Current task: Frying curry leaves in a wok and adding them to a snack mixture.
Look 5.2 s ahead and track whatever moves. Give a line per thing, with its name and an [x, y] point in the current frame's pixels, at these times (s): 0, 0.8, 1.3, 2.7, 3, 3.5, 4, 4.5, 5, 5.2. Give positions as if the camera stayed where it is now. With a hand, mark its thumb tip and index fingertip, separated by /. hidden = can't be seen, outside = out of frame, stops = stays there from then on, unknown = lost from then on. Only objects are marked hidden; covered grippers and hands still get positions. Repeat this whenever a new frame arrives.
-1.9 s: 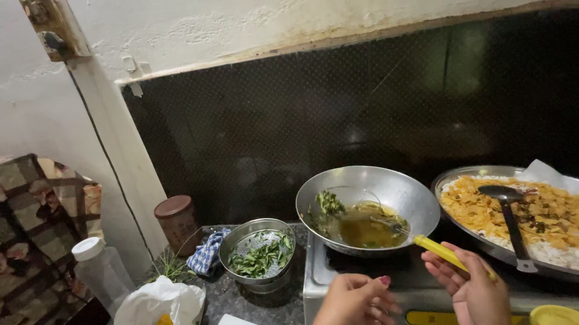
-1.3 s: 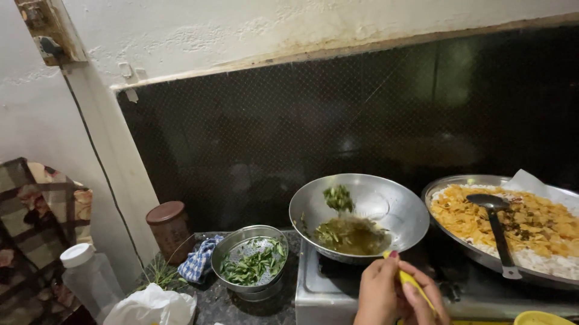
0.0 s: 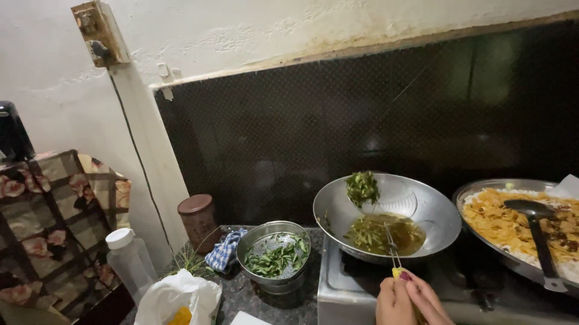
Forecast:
wire skimmer with yellow handle: [391, 237] [389, 246] [390, 236] [387, 244] [389, 237] [388, 250] [394, 237] [394, 237] [392, 248] [396, 234]
clump of fried curry leaves: [362, 189] [388, 213] [391, 194] [380, 208] [383, 190] [381, 213] [387, 196] [388, 192] [385, 213] [390, 192]
left hand: [401, 277]/[403, 287] [400, 285]/[400, 294] [397, 283]/[406, 290] [397, 288]/[409, 295] [400, 282]/[411, 288] [400, 287]/[413, 295] [415, 296]/[410, 283] stops
right hand: [413, 290]/[403, 274] [413, 291]/[402, 279] [406, 290]/[402, 272] [407, 298]/[403, 274] [410, 299]/[406, 270] [411, 302]/[407, 277] [416, 301]/[412, 272] [417, 296]/[414, 269] [417, 301]/[411, 277] [420, 297]/[416, 268]

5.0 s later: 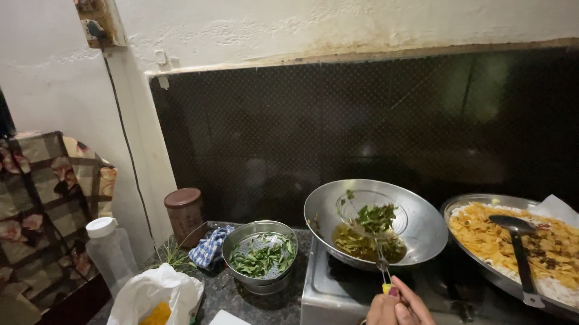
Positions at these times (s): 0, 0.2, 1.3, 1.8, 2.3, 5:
wire skimmer with yellow handle: [379, 252] [385, 239] [382, 256] [383, 248] [383, 245] [383, 256]
clump of fried curry leaves: [375, 218] [382, 196] [378, 222] [378, 208] [379, 203] [377, 210]
right hand: [400, 306]/[396, 282] [403, 302]/[401, 274] [402, 302]/[397, 289] [401, 303]/[396, 279] [401, 302]/[397, 277] [403, 317]/[398, 290]

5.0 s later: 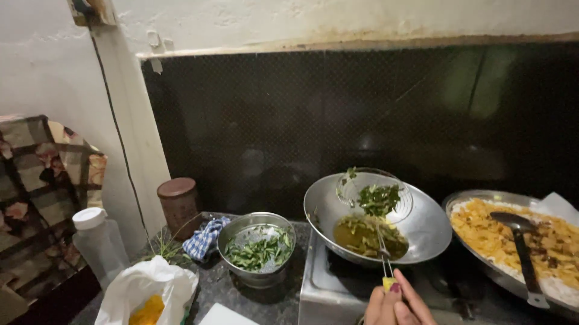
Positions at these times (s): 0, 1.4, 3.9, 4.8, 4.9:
wire skimmer with yellow handle: [383, 244] [376, 243] [390, 241] [397, 245] [400, 251]
left hand: [397, 298]/[393, 292] [393, 300]/[388, 293] [405, 293]/[402, 291] [418, 292]/[420, 299] [423, 294]/[425, 300]
right hand: [401, 303]/[396, 277] [395, 309]/[390, 280] [409, 300]/[408, 277] [425, 311]/[420, 285] [429, 315]/[427, 290]

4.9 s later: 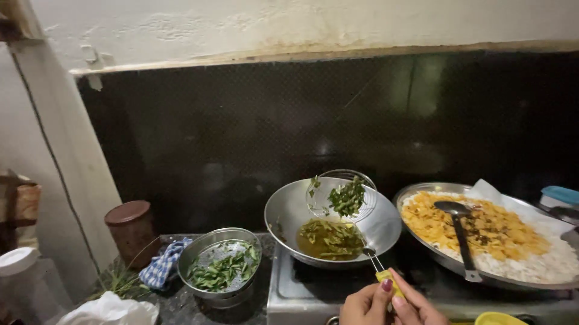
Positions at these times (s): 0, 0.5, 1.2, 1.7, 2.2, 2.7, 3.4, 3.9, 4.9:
wire skimmer with yellow handle: [365, 246] [393, 237] [500, 220] [576, 231] outside outside outside outside [412, 222]
clump of fried curry leaves: [346, 197] [369, 190] [464, 189] [536, 196] [546, 216] [502, 235] stops
left hand: [388, 283]/[390, 289] [414, 283]/[422, 293] [444, 295]/[452, 301] [452, 303]/[457, 307] [468, 308]/[474, 306] [474, 293]/[475, 272] [458, 293]/[458, 268] [454, 295]/[453, 274] [383, 289]/[389, 271]
right hand: [397, 302]/[394, 279] [430, 289]/[424, 268] [527, 260]/[533, 241] outside outside outside outside outside [450, 252]/[447, 234]

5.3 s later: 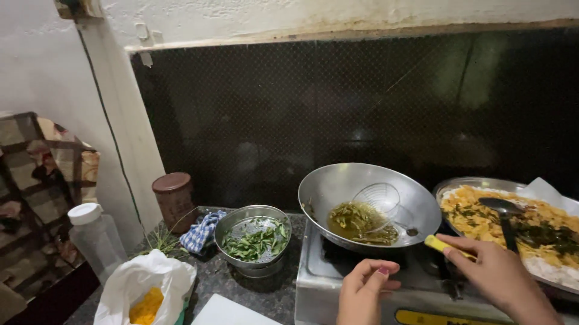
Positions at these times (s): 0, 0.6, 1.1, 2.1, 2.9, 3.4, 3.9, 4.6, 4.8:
wire skimmer with yellow handle: [407, 229] [403, 218] [395, 217] [381, 231] [416, 218] [394, 233] [434, 215] [403, 226] [387, 225]
clump of fried curry leaves: [360, 221] [361, 215] [361, 215] [331, 214] [359, 214] [325, 220] [375, 208] [344, 217] [329, 215]
left hand: [383, 269]/[391, 265] [373, 273]/[382, 270] [369, 274]/[378, 273] [301, 236]/[305, 228] [302, 239]/[305, 234] stops
right hand: [447, 251]/[441, 241] [447, 238]/[441, 229] [434, 242]/[426, 228] [429, 255]/[420, 249] [455, 246]/[449, 232] [454, 251]/[443, 245] [484, 234]/[479, 227] [452, 246]/[438, 234] [433, 245]/[422, 237]

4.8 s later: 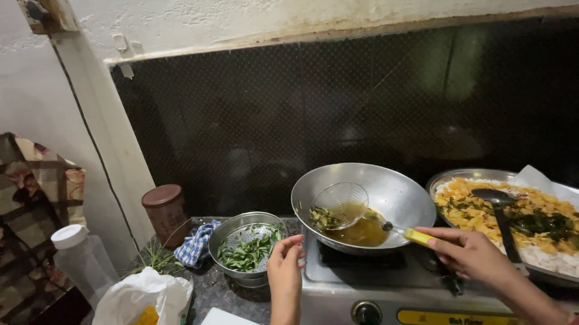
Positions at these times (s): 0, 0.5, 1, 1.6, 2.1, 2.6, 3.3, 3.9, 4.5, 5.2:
wire skimmer with yellow handle: [383, 224] [366, 211] [387, 225] [403, 212] [433, 214] [413, 236] [441, 198] [404, 229] [411, 224] [409, 219]
clump of fried curry leaves: [324, 218] [313, 203] [316, 214] [336, 196] [379, 215] [337, 234] [389, 195] [336, 224] [339, 202] [361, 215]
left hand: [296, 247]/[301, 238] [294, 249]/[300, 242] [290, 234]/[295, 225] [283, 238]/[287, 229] [286, 245]/[290, 236] [284, 246]/[288, 239] [282, 250]/[284, 242] [281, 252]/[284, 244] [285, 250]/[289, 241] [287, 257]/[289, 249]
right hand: [429, 241]/[418, 234] [411, 237]/[401, 225] [444, 245]/[435, 239] [460, 229]/[448, 223] [486, 237]/[477, 222] [480, 250]/[468, 243] [492, 227]/[482, 211] [462, 242]/[452, 234] [478, 249]/[467, 241] [453, 242]/[444, 227]

